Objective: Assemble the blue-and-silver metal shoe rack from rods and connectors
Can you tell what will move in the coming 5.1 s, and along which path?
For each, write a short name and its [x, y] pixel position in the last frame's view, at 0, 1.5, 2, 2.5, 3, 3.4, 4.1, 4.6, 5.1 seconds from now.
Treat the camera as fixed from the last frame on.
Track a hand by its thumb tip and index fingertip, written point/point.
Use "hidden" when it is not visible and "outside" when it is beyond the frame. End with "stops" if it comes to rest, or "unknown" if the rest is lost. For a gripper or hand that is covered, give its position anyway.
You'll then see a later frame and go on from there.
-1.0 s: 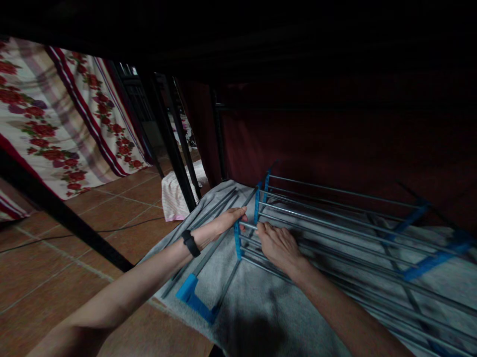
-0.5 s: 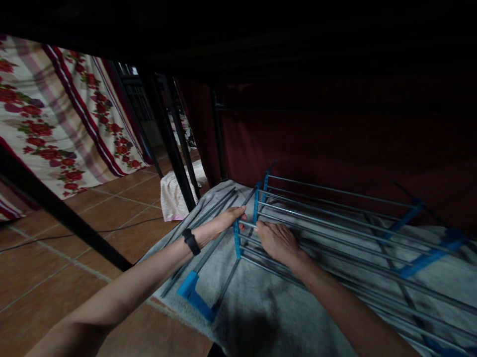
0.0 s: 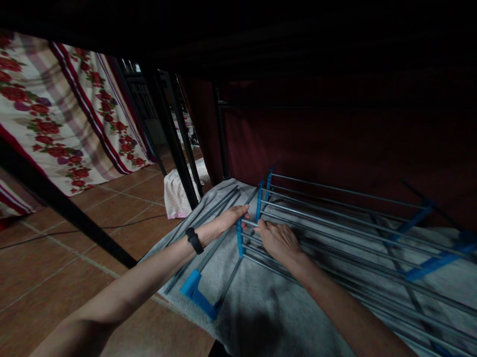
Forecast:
blue-and-silver metal shoe rack: [322, 248] [333, 254] [348, 253] [373, 253] [368, 244] [373, 244] [373, 240] [378, 242] [369, 239]
right hand: [257, 230]/[261, 231] [255, 229]/[257, 228] [297, 241]/[289, 226] outside outside outside outside outside outside

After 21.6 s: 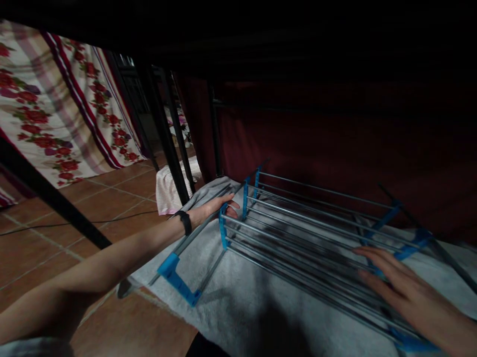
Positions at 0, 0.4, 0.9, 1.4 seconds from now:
left hand: [235, 195]/[239, 206] [235, 198]/[236, 213] [239, 198]/[239, 212] [244, 208]/[242, 222]

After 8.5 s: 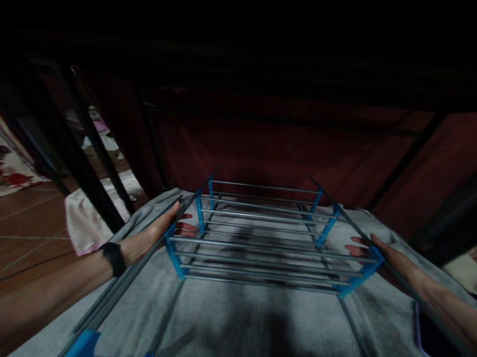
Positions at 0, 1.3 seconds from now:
left hand: [180, 204]/[193, 219] [286, 212]/[289, 203]

